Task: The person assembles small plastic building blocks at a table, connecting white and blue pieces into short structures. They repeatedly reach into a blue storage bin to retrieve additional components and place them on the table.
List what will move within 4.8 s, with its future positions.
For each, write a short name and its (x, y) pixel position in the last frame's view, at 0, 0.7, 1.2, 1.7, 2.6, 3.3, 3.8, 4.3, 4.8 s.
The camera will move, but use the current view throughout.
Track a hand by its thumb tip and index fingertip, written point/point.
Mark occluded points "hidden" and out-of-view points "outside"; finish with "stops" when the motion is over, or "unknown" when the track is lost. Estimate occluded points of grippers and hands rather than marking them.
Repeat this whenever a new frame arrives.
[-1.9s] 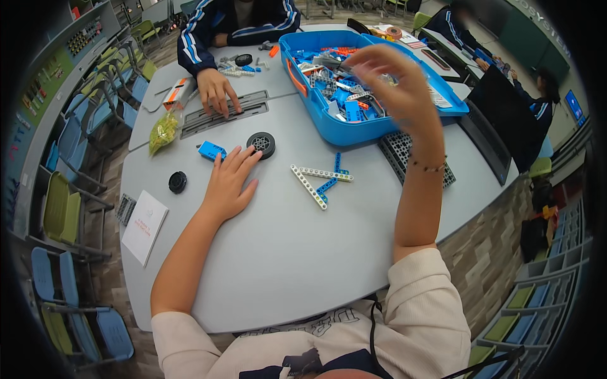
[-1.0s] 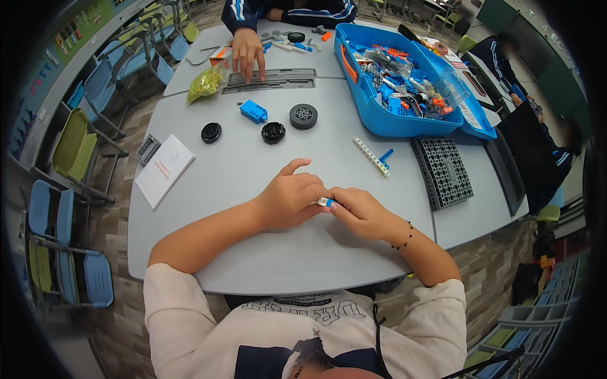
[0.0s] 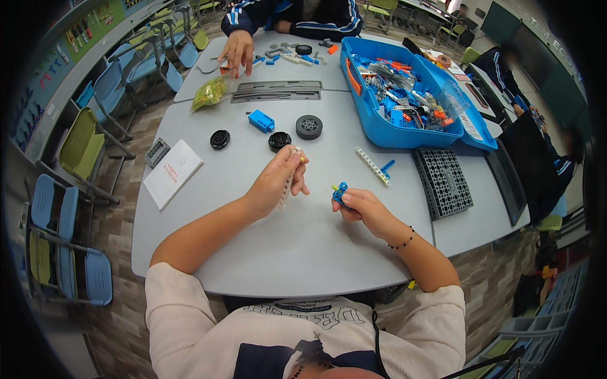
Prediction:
white perforated beam: (288, 180) (260, 153) (289, 159) (310, 183) (325, 177) (302, 156) (302, 158) (288, 165) (307, 209)
white perforated beam: (373, 166) (373, 166) (373, 166) (373, 166) (373, 166) (373, 166) (373, 166) (374, 149) (304, 223)
short blue connector beam: (387, 169) (387, 169) (387, 169) (387, 169) (387, 169) (387, 169) (387, 169) (387, 164) (320, 226)
small lime green pin: hidden (288, 141) (306, 167) (316, 167) (336, 168) (317, 177) (315, 172) stops
small lime green pin: (303, 159) (267, 136) (294, 158) (303, 174) (319, 204) (311, 190) (305, 180) stops
left hand: (293, 152)/(303, 167) (283, 138)/(284, 145) (306, 160)/(305, 164) (316, 191)/(305, 192) (321, 196)/(319, 203) (299, 167)/(294, 170) (301, 169)/(301, 164) (295, 171)/(292, 164) (319, 217)/(318, 210)
right hand: (342, 195)/(334, 211) (341, 210)/(333, 221) (384, 119)/(387, 106) (318, 191)/(322, 190) (339, 172)/(340, 175) (324, 182)/(326, 180) (334, 174)/(336, 167) (370, 159)/(378, 162) (322, 229)/(315, 213)

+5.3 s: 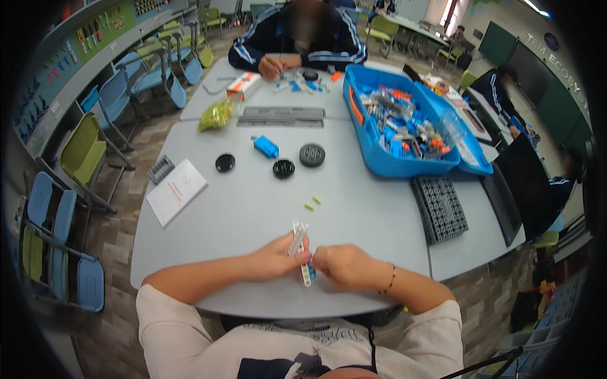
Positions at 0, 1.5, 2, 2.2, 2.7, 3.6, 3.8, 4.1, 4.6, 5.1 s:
white perforated beam: (297, 240) (289, 219) (302, 242) (296, 241) (295, 233) (383, 191) (433, 131) (397, 128) hidden hidden
white perforated beam: (303, 260) (292, 218) (303, 251) (299, 245) (297, 236) (394, 196) (438, 135) (399, 134) hidden hidden
short blue connector beam: (311, 269) (325, 248) (313, 257) (310, 262) (330, 237) (395, 208) hidden hidden hidden hidden
small lime green pin: hidden (320, 245) (313, 249) (310, 251) hidden hidden (290, 210) (285, 205) hidden hidden
left hand: (310, 255)/(305, 250) (301, 227)/(293, 235) (311, 254)/(306, 250) (309, 254)/(305, 249) (302, 242)/(300, 239) (297, 238)/(293, 233) (288, 211)/(285, 207) (283, 207)/(283, 205) (328, 191)/(319, 187) (331, 207)/(316, 206)
right hand: (322, 269)/(310, 263) (330, 245)/(333, 235) (316, 256)/(322, 245) (314, 258)/(319, 248) (335, 234)/(326, 225) (396, 188)/(394, 184) (437, 129)/(432, 131) (404, 125)/(413, 116) (438, 126)/(446, 119) (357, 155)/(356, 141)

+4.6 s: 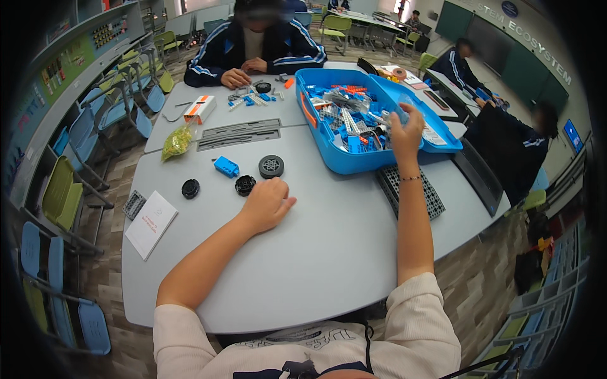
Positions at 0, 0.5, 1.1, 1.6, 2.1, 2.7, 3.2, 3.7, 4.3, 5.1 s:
left hand: (294, 199)/(284, 197) (300, 213)/(285, 216) (297, 217)/(281, 215) (225, 117)/(209, 129) (186, 132)/(187, 130) (178, 139)/(179, 137) (182, 138)/(183, 136) (178, 138)/(179, 134) (187, 208)/(178, 194) (200, 198)/(201, 186)
right hand: (395, 113)/(402, 105) (314, 159)/(310, 145) (286, 195)/(282, 183) (287, 192)/(282, 180) (284, 191)/(280, 180) stops

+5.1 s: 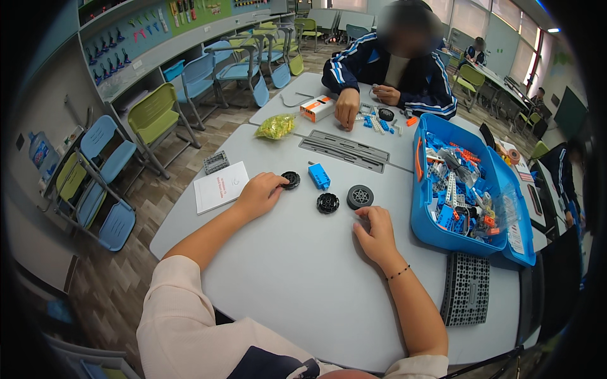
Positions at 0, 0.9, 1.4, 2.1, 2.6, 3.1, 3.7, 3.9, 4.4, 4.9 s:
blue motor block: (319, 176) (319, 176) (319, 176) (319, 176) (322, 180) (322, 177) (300, 145) (299, 148) (319, 179) (389, 151)
black wheel hub: (290, 180) (290, 180) (290, 180) (290, 180) (296, 179) (302, 177) (284, 167) (284, 168) (310, 212) (366, 177)
black wheel hub: (327, 203) (327, 203) (327, 203) (327, 203) (339, 196) (360, 192) hidden hidden hidden hidden
wheel with gray tire: (359, 197) (359, 197) (359, 197) (359, 197) (348, 187) (359, 187) (412, 199) (429, 203) (466, 212) (466, 212)
left hand: (281, 189)/(287, 180) (272, 157)/(271, 153) (284, 138)/(283, 134) (329, 203)/(325, 160) (326, 194)/(328, 164) (319, 183)/(317, 169) (289, 138)/(299, 150) (287, 137)/(299, 154) (308, 170)/(326, 185) (320, 178)/(322, 168)
right hand: (357, 226)/(359, 215) (357, 225)/(358, 214) (354, 224)/(356, 214) (355, 219)/(372, 193) (331, 203)/(344, 192) (348, 189)/(362, 192) (468, 170)/(483, 179) (441, 163)/(457, 155) (302, 227)/(311, 190) (358, 181)/(379, 163)

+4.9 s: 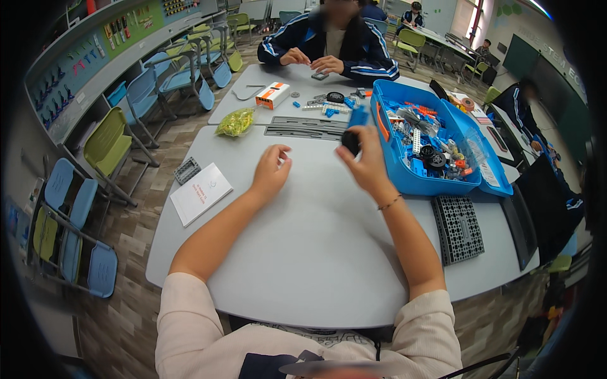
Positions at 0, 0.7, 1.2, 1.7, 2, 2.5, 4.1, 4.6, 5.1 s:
left hand: (292, 161)/(291, 150) (290, 144)/(294, 145) (299, 133)/(301, 126) unknown
right hand: (332, 153)/(348, 133) (376, 131)/(383, 118) (316, 181)/(316, 169) (319, 158)/(333, 138) (320, 153)/(334, 135) (321, 155)/(330, 138) (320, 158)/(326, 142) (321, 156)/(326, 140) (316, 156)/(323, 140)

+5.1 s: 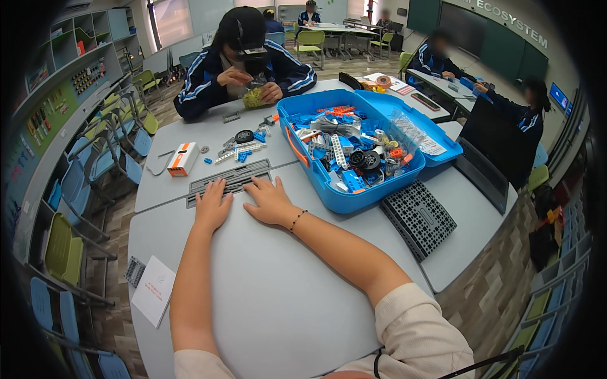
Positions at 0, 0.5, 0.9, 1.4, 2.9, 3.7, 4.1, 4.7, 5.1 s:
bunch of white beams: (339, 151) (339, 151) (339, 151) (339, 151) (339, 151) (339, 151) (318, 170) (269, 216) (263, 243)
left hand: (231, 197)/(223, 181) (237, 200)/(227, 175) (262, 268)/(259, 237) (287, 314)/(294, 285) (283, 308)/(274, 282) (282, 310)/(274, 284) (281, 314)/(275, 285) (270, 298)/(253, 265) (251, 240)/(252, 237)
right hand: (246, 206)/(247, 186) (247, 204)/(247, 183) (264, 230)/(256, 210) (324, 146)/(320, 140) (300, 276)/(289, 261) (344, 170)/(346, 163) (327, 155)/(336, 151) (293, 225)/(286, 216) (278, 248)/(273, 230)

